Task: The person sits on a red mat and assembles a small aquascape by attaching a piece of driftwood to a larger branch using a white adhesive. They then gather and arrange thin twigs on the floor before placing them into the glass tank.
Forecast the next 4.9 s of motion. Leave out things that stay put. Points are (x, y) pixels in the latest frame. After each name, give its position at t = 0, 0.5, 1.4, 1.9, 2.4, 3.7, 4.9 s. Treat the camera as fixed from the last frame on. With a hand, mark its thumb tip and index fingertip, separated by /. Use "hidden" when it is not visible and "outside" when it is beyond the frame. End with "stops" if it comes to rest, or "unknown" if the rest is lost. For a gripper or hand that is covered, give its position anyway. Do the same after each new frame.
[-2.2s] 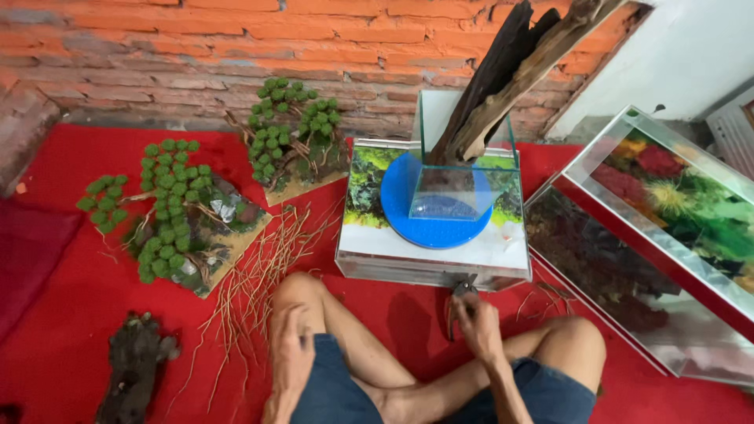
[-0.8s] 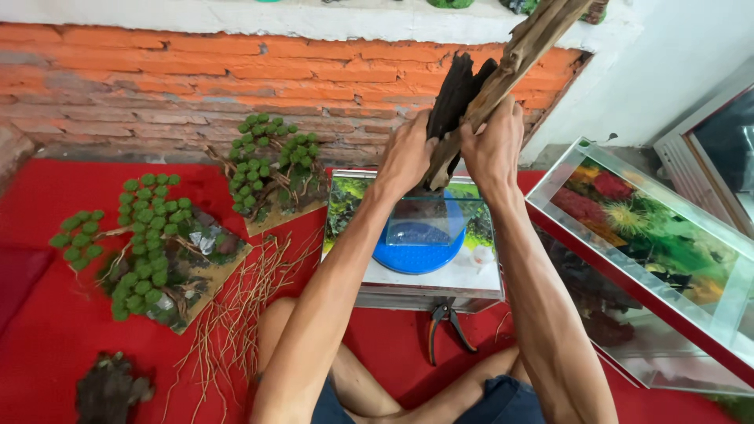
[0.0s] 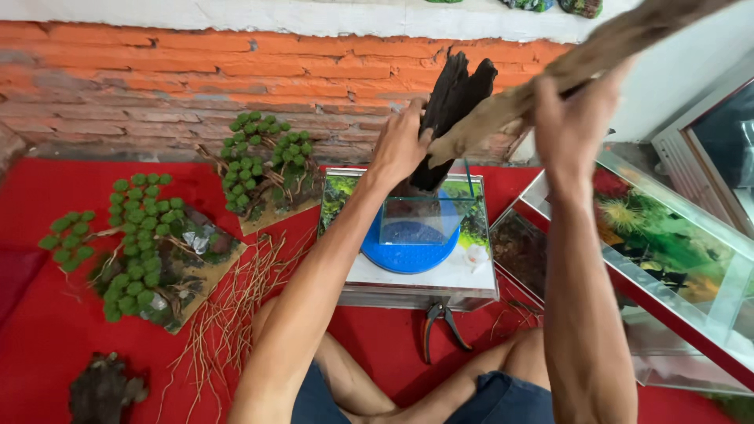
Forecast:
long light-brown driftwood: (565, 73) (607, 178) (566, 201) (574, 211) (563, 217) (486, 214) (422, 282)
dark blackish driftwood: (450, 118) (451, 122) (440, 86) (465, 105) (452, 122) (442, 150) (442, 150)
left hand: (435, 134)/(434, 107) (438, 124)/(432, 105) (448, 42)/(441, 9) (472, 90)/(460, 68) (456, 111)/(437, 97) (435, 327)/(434, 283) (355, 291)/(358, 284)
right hand: (546, 85)/(603, 40) (597, 180)/(614, 170) (524, 237)/(542, 235) (535, 247)/(548, 244) (525, 253)/(539, 248) (419, 303)/(444, 268) (417, 343)/(423, 334)

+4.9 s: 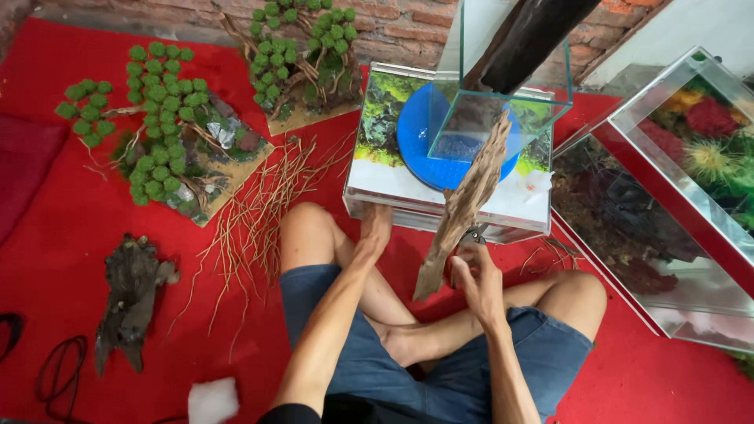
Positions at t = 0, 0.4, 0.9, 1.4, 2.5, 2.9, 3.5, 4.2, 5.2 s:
left hand: (390, 205)/(393, 199) (406, 189)/(400, 193) (396, 183)/(397, 183) (406, 192)/(401, 189) (413, 236)/(409, 232) (414, 237)/(413, 233) (413, 243)/(423, 235) (387, 227)/(397, 205) (408, 239)/(414, 246)
right hand: (453, 265)/(460, 257) (468, 262)/(461, 260) (460, 263)/(455, 264) (457, 266)/(453, 268) (429, 236)/(426, 235) (427, 234)/(426, 234) (430, 230)/(431, 230) (457, 236)/(460, 236) (409, 249)/(407, 240)

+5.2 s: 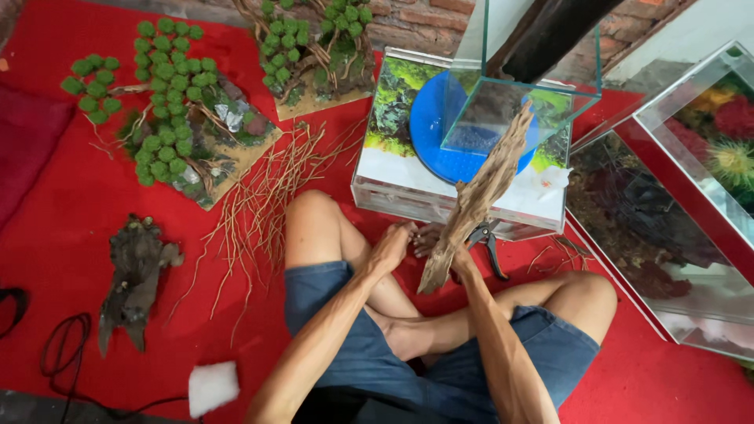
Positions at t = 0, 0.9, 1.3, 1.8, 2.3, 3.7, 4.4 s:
left hand: (416, 232)/(422, 239) (431, 242)/(431, 235) (428, 246)/(427, 241) (425, 230)/(425, 228) (413, 200)/(416, 197) (436, 238)/(434, 230) (438, 236)/(437, 233)
right hand: (416, 242)/(414, 233) (432, 234)/(418, 231) (468, 239)/(443, 236) (434, 238)/(431, 235) (516, 220)/(516, 214) (435, 235)/(428, 235) (435, 236)/(433, 231)

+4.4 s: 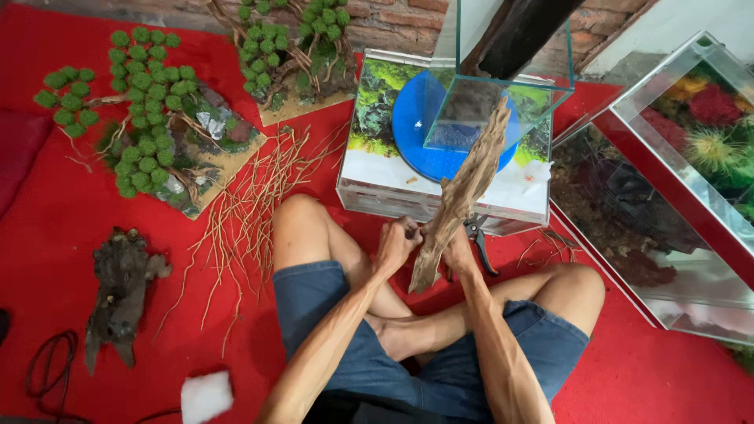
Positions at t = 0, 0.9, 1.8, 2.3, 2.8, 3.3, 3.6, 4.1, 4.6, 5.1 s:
long light-brown driftwood: (464, 193) (464, 193) (479, 208) (651, 84) outside outside outside outside outside outside
left hand: (426, 235)/(424, 232) (395, 188)/(398, 167) (440, 285)/(448, 253) (482, 238)/(492, 231) (543, 106)/(533, 116) outside outside outside outside outside
right hand: (422, 235)/(420, 230) (497, 204)/(494, 198) (445, 266)/(453, 266) (524, 188)/(527, 194) outside outside outside outside outside outside

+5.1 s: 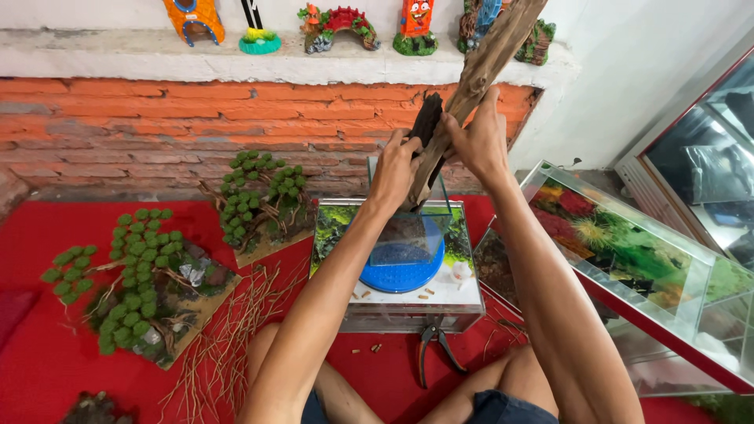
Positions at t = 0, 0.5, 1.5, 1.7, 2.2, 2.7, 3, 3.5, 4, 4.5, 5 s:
long light-brown driftwood: (469, 94) (468, 95) (465, 102) (463, 103) (463, 108) (458, 111) (441, 146) (431, 154) (442, 137) (477, 82) (475, 87)
left hand: (433, 148)/(423, 140) (417, 159)/(427, 155) (434, 152)/(433, 144) (431, 149)/(428, 148) (438, 155)/(432, 152) (439, 156)/(437, 147) (424, 180)/(423, 154) (414, 194)/(410, 175) (414, 191)/(415, 178) (433, 177)/(440, 168) (424, 165)/(421, 156)
right hand: (451, 112)/(478, 99) (455, 116)/(477, 102) (443, 128)/(460, 126) (442, 128)/(459, 128) (443, 128)/(458, 127) (448, 140)/(467, 125) (440, 190)/(452, 196) (451, 296)/(446, 289) (431, 288)/(431, 284) (437, 184)/(438, 180) (437, 187)/(436, 184)

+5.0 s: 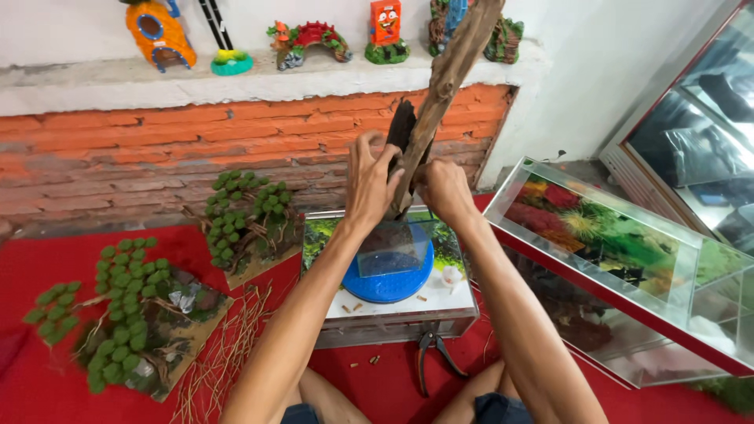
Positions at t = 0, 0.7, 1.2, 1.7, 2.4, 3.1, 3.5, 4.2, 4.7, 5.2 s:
small white glue bottle: (450, 277) (450, 277) (450, 277) (450, 277) (452, 198) (431, 179) (427, 178) (426, 179) (425, 179) (433, 176)
left hand: (401, 174)/(397, 165) (406, 184)/(405, 183) (410, 184)/(403, 185) stops
right hand: (418, 194)/(416, 190) (419, 193)/(416, 194) (414, 192)/(413, 200) (463, 272)/(462, 242) (437, 219)/(454, 217) (423, 191)/(433, 184) (417, 188)/(430, 184) (419, 186)/(430, 183) (419, 186)/(431, 184) (426, 184)/(440, 187)

